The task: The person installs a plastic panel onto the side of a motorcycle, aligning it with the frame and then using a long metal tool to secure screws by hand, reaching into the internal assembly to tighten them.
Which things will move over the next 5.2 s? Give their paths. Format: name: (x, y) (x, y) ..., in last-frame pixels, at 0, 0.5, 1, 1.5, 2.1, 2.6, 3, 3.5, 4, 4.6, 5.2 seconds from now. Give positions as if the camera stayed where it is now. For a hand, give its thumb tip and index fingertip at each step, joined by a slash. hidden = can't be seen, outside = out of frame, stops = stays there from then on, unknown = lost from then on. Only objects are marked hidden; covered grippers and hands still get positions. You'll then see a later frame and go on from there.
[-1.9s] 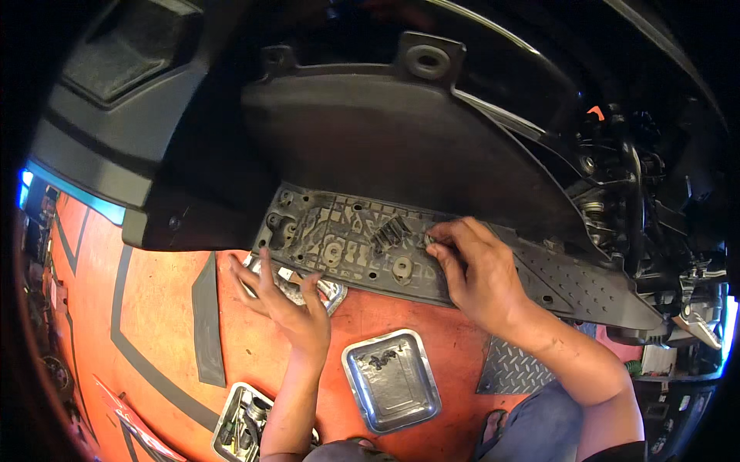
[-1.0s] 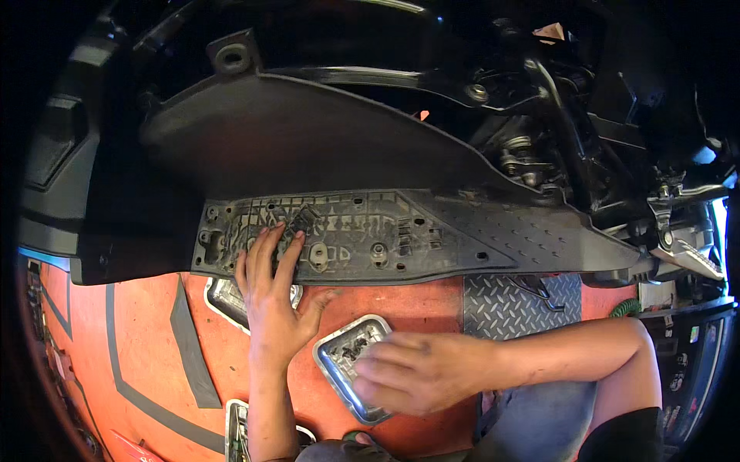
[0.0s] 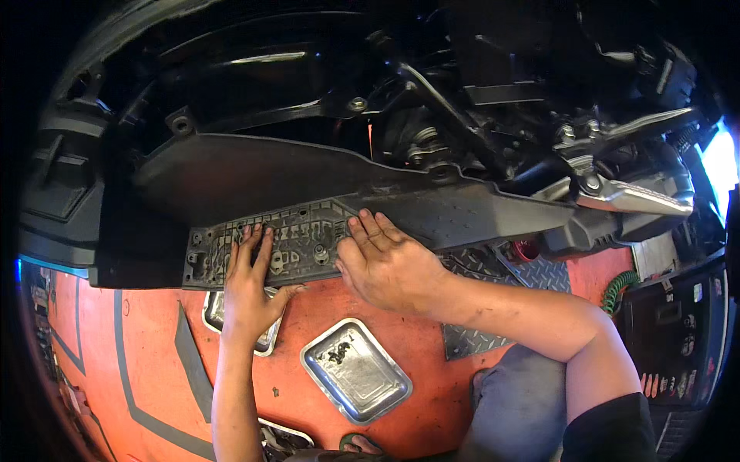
left hand: (296, 287)/(266, 232) (263, 287)/(242, 260) (275, 287)/(263, 264) (275, 282)/(266, 265) (254, 294)/(236, 280) (219, 275)/(208, 265) (224, 274)/(209, 267) (226, 277)/(210, 274) (215, 265)/(201, 264) (211, 266)/(203, 266) (224, 264)/(216, 265)
right hand: (344, 263)/(358, 247) (332, 247)/(341, 238) (215, 246)/(216, 237) (217, 260)/(214, 247) (219, 252)/(221, 238) (218, 258)/(218, 242) (219, 255)/(216, 242) (223, 250)/(226, 241) (212, 240)/(214, 229) (217, 237)/(218, 229) (227, 243)/(221, 233)

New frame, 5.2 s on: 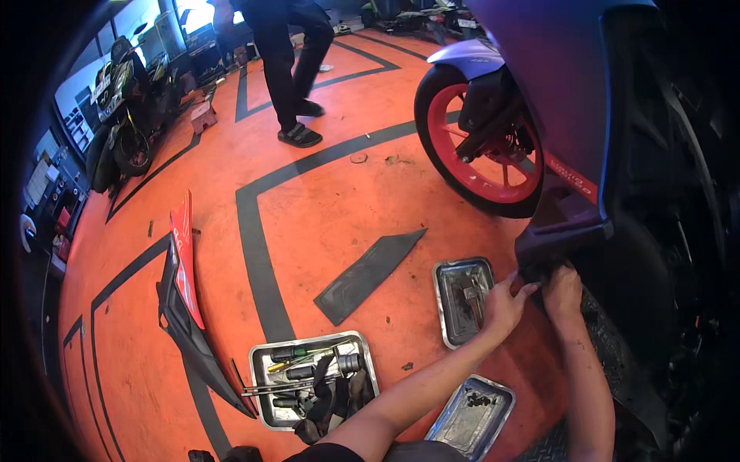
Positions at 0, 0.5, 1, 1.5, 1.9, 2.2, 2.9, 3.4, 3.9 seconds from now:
left hand: (534, 284)/(516, 271) (522, 277)/(500, 283) (511, 272)/(497, 276) (511, 270)/(498, 276) (512, 271)/(500, 276) (513, 273)/(502, 280) (510, 271)/(498, 278) (511, 275)/(497, 273) (523, 278)/(507, 282)
right hand: (545, 276)/(549, 266) (532, 267)/(539, 267) (529, 268)/(536, 267) (528, 266)/(534, 264) (531, 265)/(532, 265) (533, 268)/(533, 269) (538, 263)/(534, 267) (538, 265)/(545, 265) (539, 269)/(544, 267)

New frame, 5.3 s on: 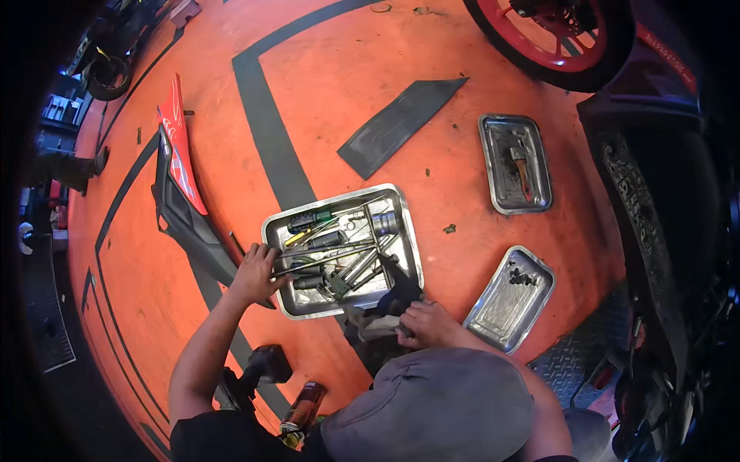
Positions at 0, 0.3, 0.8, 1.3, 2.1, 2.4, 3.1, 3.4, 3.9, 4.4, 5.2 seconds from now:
T-handle socket wrench: (320, 253) (288, 256) (315, 277) (502, 357) hidden (718, 201) (697, 169) (693, 168) (696, 158) (695, 177) (698, 158)
dark dirty rag: (385, 310) (378, 279) (401, 286) (401, 286) hidden hidden hidden hidden hidden hidden hidden
left hand: (285, 277)/(277, 254) (239, 250)/(244, 244) (261, 291)/(253, 289) (222, 357)/(201, 347) (574, 137)/(556, 147) (571, 123)/(558, 125) (569, 129)/(563, 143) (584, 134)/(571, 154) (582, 136)/(563, 140) (582, 139)/(563, 136) (587, 151)/(570, 144)
right hand: (401, 332)/(410, 325) (413, 288)/(422, 287) (444, 271)/(450, 264) (505, 307)/(503, 305) unknown

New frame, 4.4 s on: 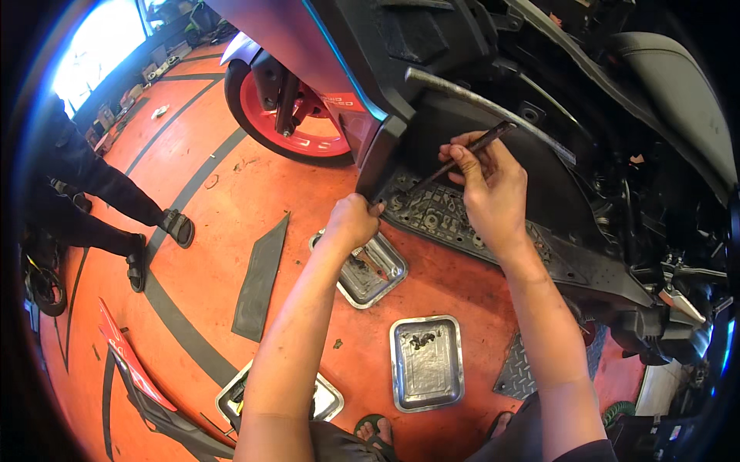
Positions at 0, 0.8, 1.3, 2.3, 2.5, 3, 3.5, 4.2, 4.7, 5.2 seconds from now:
T-handle socket wrench: (460, 157) (444, 139) (440, 131) (538, 201) (485, 329) (442, 376) stops
left hand: (378, 208)/(365, 218) (386, 216)/(369, 223) (385, 216)/(371, 221) (399, 208)/(394, 203) (393, 207)/(386, 206) (382, 210)/(370, 219) stops
right hand: (455, 146)/(452, 142) (434, 140)/(439, 136) (427, 127)/(436, 123) (519, 187)/(516, 187) (478, 321)/(476, 324) (427, 362)/(437, 370) (403, 201)/(409, 196) (403, 189)/(402, 185) (405, 186)/(403, 184) (414, 194)/(423, 192)

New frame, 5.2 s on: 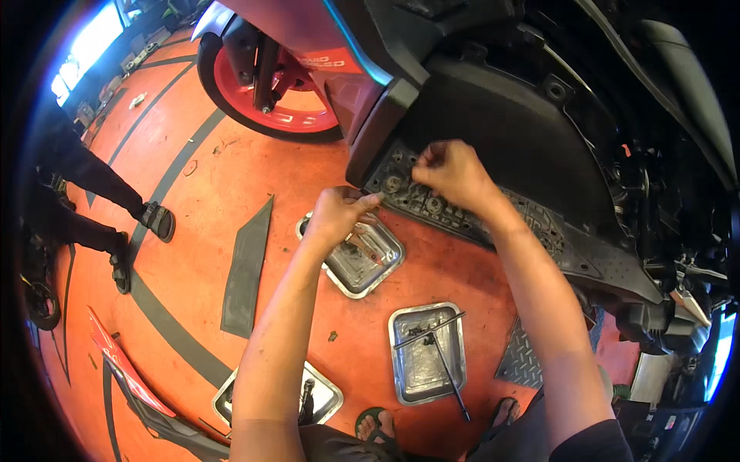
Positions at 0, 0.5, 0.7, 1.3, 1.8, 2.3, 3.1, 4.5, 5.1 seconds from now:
small metal bolt: hidden (393, 193) (387, 188) (394, 198) (417, 221) hidden hidden (485, 191) (508, 185)
left hand: (379, 197)/(368, 201) (374, 205)/(362, 192) (373, 210)/(361, 199) (375, 207)/(361, 195) (370, 207)/(357, 201) (375, 205)/(357, 204) (375, 202)/(358, 198) (433, 241)/(420, 189) (411, 237)/(422, 181)
right hand: (414, 173)/(422, 170) (399, 201)/(403, 188) (390, 198)/(399, 189) (410, 216)/(400, 188) (426, 233)/(415, 200) (403, 169)/(402, 172) (408, 178)/(407, 178) (484, 194)/(486, 194) (509, 195)/(509, 191)

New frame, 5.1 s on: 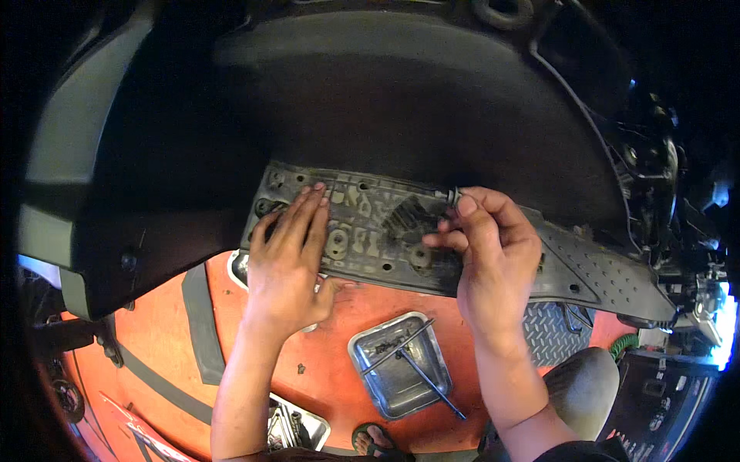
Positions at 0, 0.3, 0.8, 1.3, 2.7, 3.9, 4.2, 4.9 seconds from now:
small metal bolt: (444, 194) (296, 391) (342, 348) (431, 246) hidden hidden hidden hidden
left hand: (332, 277)/(323, 204) (343, 274)/(324, 200) (323, 273)/(328, 203) (378, 278)/(364, 222) (384, 271)/(372, 237) (390, 268)/(366, 229) (387, 267)/(367, 231) (377, 260)/(363, 224)
right hand: (447, 213)/(447, 203) (308, 399)/(314, 377) (348, 361)/(355, 343) (422, 254)/(433, 242) (299, 211)/(306, 196) (302, 206)/(302, 195) (304, 204)/(307, 190) (290, 204)/(294, 186)

